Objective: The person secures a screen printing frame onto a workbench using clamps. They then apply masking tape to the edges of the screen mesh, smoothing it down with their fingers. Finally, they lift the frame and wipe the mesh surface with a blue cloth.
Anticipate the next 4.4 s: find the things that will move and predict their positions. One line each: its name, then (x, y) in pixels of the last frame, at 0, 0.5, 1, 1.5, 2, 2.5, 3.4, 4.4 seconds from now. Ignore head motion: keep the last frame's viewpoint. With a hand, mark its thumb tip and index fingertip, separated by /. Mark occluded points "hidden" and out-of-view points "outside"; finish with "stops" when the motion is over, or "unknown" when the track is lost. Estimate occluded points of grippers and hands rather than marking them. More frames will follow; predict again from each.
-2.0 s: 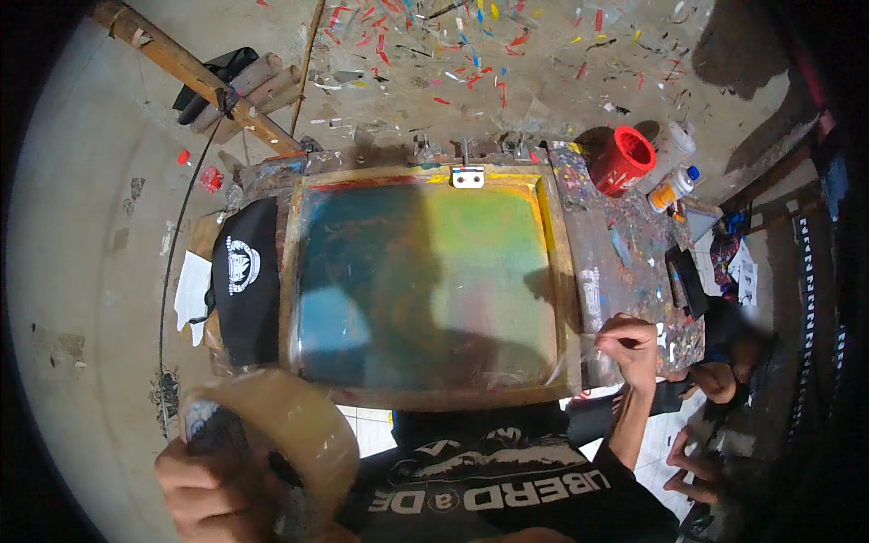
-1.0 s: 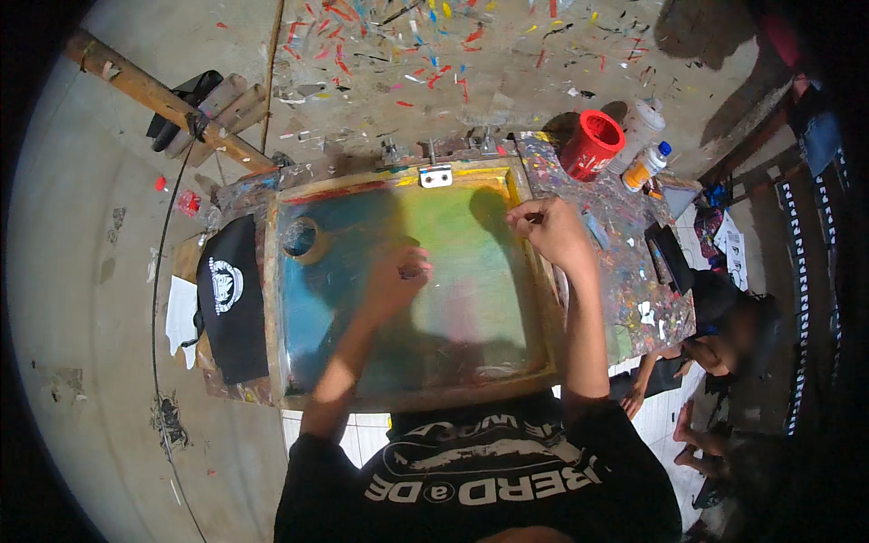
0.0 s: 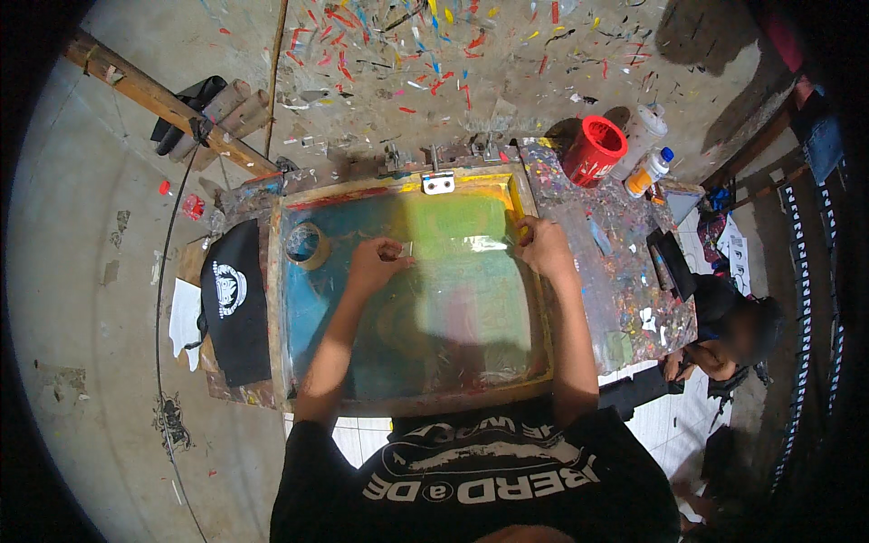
strip of clear tape: (464, 246) (462, 246) (459, 247) (465, 250) (466, 261) (467, 273) (464, 268) (461, 262)
left hand: (411, 262)/(398, 249) (414, 263)/(399, 246) (407, 259)/(401, 240) (415, 255)/(410, 249) (414, 266)/(410, 261) (413, 278)/(411, 273) (407, 273)/(404, 257) (402, 259)/(402, 259)
right hand: (517, 252)/(518, 228) (517, 253)/(516, 227) (512, 249)/(507, 229) (516, 249)/(514, 246) (523, 257)/(520, 250) (527, 270)/(525, 263) (523, 265)/(521, 257) (517, 250)/(518, 248)

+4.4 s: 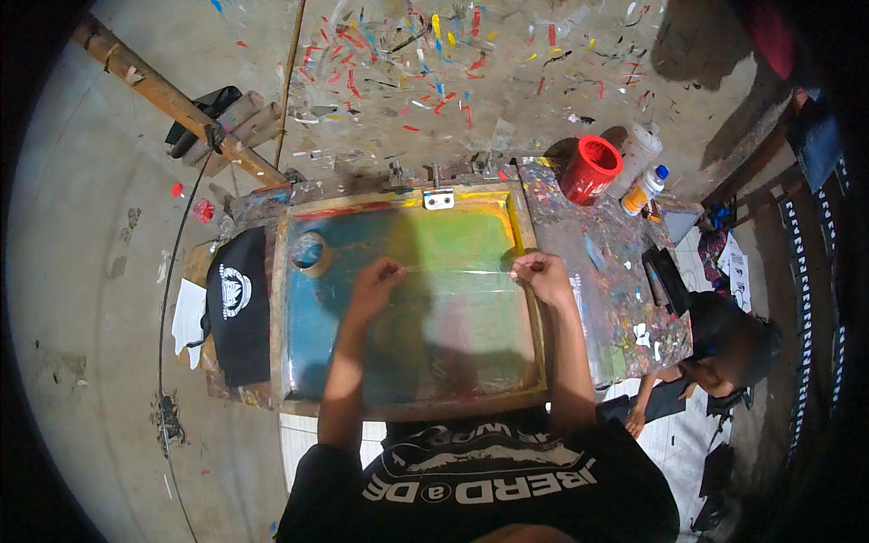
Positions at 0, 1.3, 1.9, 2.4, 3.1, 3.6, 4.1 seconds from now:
strip of clear tape: (459, 276) (458, 281) (460, 283) (457, 281) (475, 285) (462, 277) (457, 285)
left hand: (402, 272)/(402, 272) (414, 288)/(407, 278) (412, 287)/(405, 279) (406, 287)/(399, 279) (457, 285)/(448, 274) (458, 278)/(445, 271) (443, 292)/(437, 281)
right hand: (513, 265)/(515, 264) (506, 281)/(507, 275) (510, 279)/(509, 274) (509, 281)/(517, 274) (520, 279)/(525, 267) (488, 272)/(487, 266) (496, 290)/(492, 273)

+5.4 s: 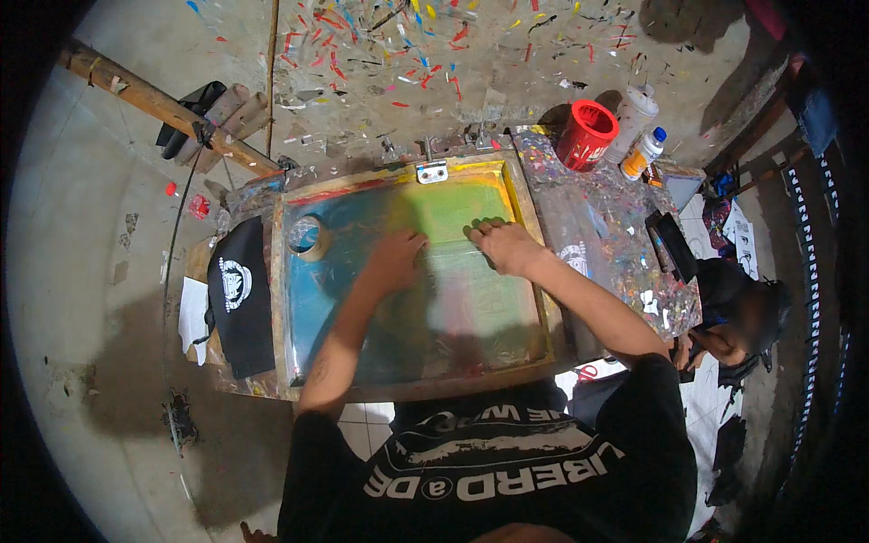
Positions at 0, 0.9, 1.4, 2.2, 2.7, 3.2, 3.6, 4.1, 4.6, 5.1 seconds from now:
roll of clear packing tape: (308, 238) (307, 236) (314, 244) (311, 313) (247, 456) (306, 227) (315, 231) stops
strip of clear tape: hidden hidden hidden hidden (472, 379) (516, 298) (439, 264) (460, 246) (455, 237) (450, 235)
left hand: (414, 264)/(421, 248) (331, 251)/(313, 233) (330, 264)/(326, 260) (333, 356)/(319, 353) (204, 521)/(228, 514) (331, 213)/(325, 208) (399, 252)/(371, 211) (414, 267)/(410, 261) (402, 239)/(398, 240) (414, 250)/(405, 235)
right hand: (495, 255)/(471, 229) (348, 227)/(330, 204) (348, 235)/(343, 228) (641, 342)/(651, 337) (666, 323)/(658, 325) (559, 286)/(553, 275) (490, 252)/(480, 245) (507, 231)/(503, 224) (507, 227)/(506, 220) (488, 245)/(495, 225)

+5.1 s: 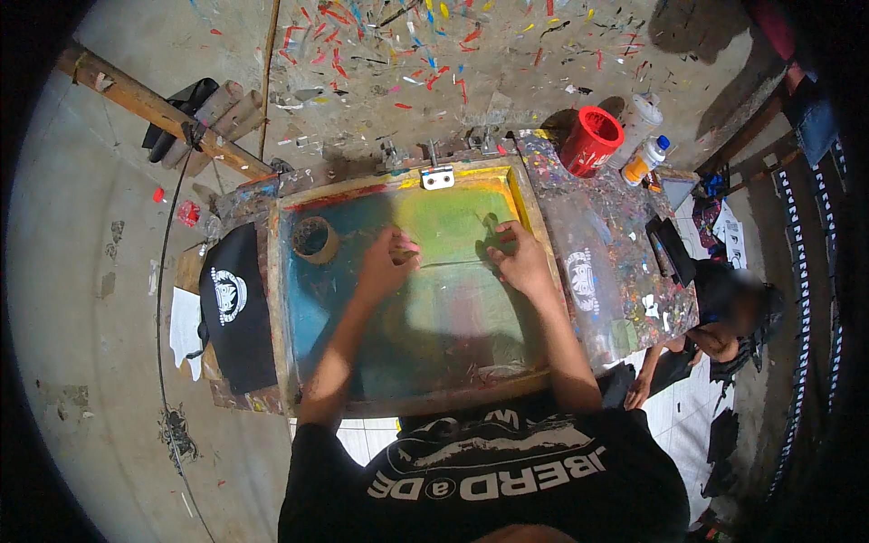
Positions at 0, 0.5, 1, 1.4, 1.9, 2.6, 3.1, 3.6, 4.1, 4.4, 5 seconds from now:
roll of clear packing tape: (315, 240) (315, 240) (315, 240) (315, 240) (315, 240) (315, 240) (315, 240) (315, 240) (281, 219) (190, 298) (195, 321)
strip of clear tape: (455, 242) (462, 244) (465, 259) (464, 262) (464, 262) (456, 260) (462, 257) stops
left hand: (418, 258)/(407, 242) (427, 275)/(410, 249) (421, 272)/(406, 260) (415, 265)/(407, 263) (418, 273)/(405, 252) (421, 268)/(413, 232) (419, 273)/(429, 259) (388, 260)/(389, 240) (307, 240)/(301, 224) (202, 296)/(196, 287) (376, 400)/(364, 373)
right hand: (493, 251)/(499, 232) (491, 263)/(518, 234) (515, 247)/(523, 240) (517, 249)/(522, 245) (513, 255)/(519, 250) (492, 264)/(494, 231) (499, 263)/(492, 242) (515, 268)/(507, 244) (519, 319)/(518, 295) (527, 317)/(526, 297) (620, 313)/(634, 301)

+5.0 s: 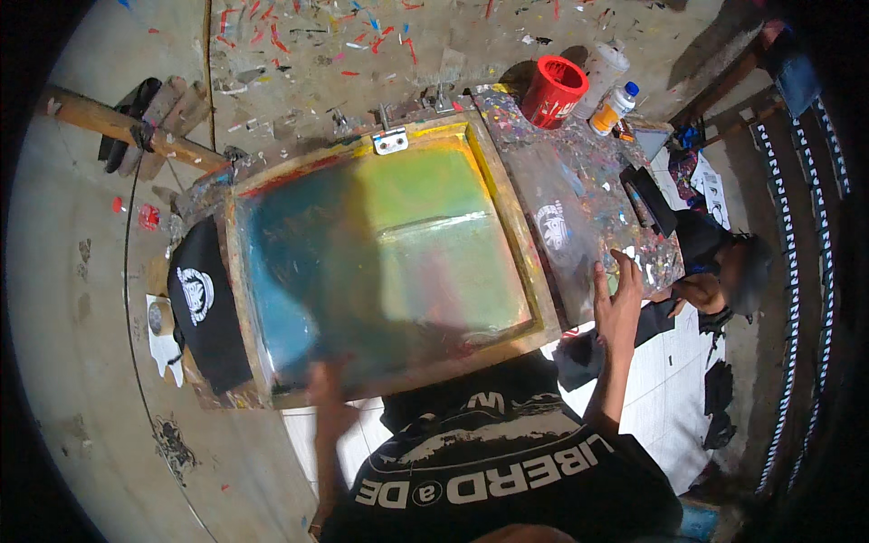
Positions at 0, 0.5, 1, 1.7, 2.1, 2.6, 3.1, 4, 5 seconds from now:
wooden screen printing frame: (387, 261) (383, 249) (387, 159) (406, 190) (407, 191) (402, 198) (402, 211) (382, 260) (380, 266)
transparent film with white logo: (561, 225) (557, 251) (468, 287) (488, 292) stops
left hand: (354, 382)/(337, 354) (392, 395)/(361, 375) (292, 257)/(188, 215) (315, 307)/(200, 256) (309, 307)/(195, 258) (327, 330)/(205, 276) (342, 350)/(221, 301) (397, 392)/(371, 379) (402, 397)/(378, 382)
right hand: (600, 267)/(613, 253) (588, 265)/(585, 261) (563, 257)/(568, 250) (560, 176)/(566, 160) (554, 172)/(562, 155) (578, 247)/(592, 225) (604, 274)/(607, 280) (558, 276)/(565, 241) (563, 276)/(576, 240)

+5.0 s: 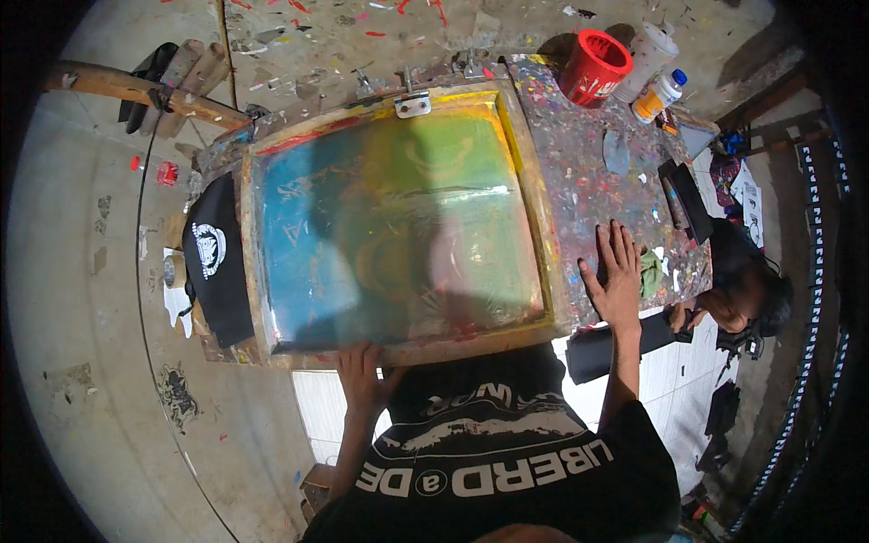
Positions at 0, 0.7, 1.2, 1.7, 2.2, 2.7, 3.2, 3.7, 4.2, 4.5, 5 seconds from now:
wooden screen printing frame: (398, 228) (398, 223) (398, 223) (398, 223) (398, 223) (398, 223) (406, 209) (357, 37) (359, 29) (361, 27) (318, 3)
left hand: (401, 365)/(379, 347) (459, 360)/(435, 288) (470, 348)/(443, 276) (470, 347)/(440, 275) (464, 347)/(437, 277) (459, 352)/(439, 281) (450, 363)/(416, 322) outside outside outside unknown
right hand: (584, 263)/(603, 227) (570, 259)/(590, 220) (572, 257)/(592, 220) (572, 258)/(593, 221) (570, 259)/(592, 224) (570, 259)/(594, 223) (575, 258)/(596, 223) (554, 253)/(580, 213) (545, 243)/(570, 206) stops

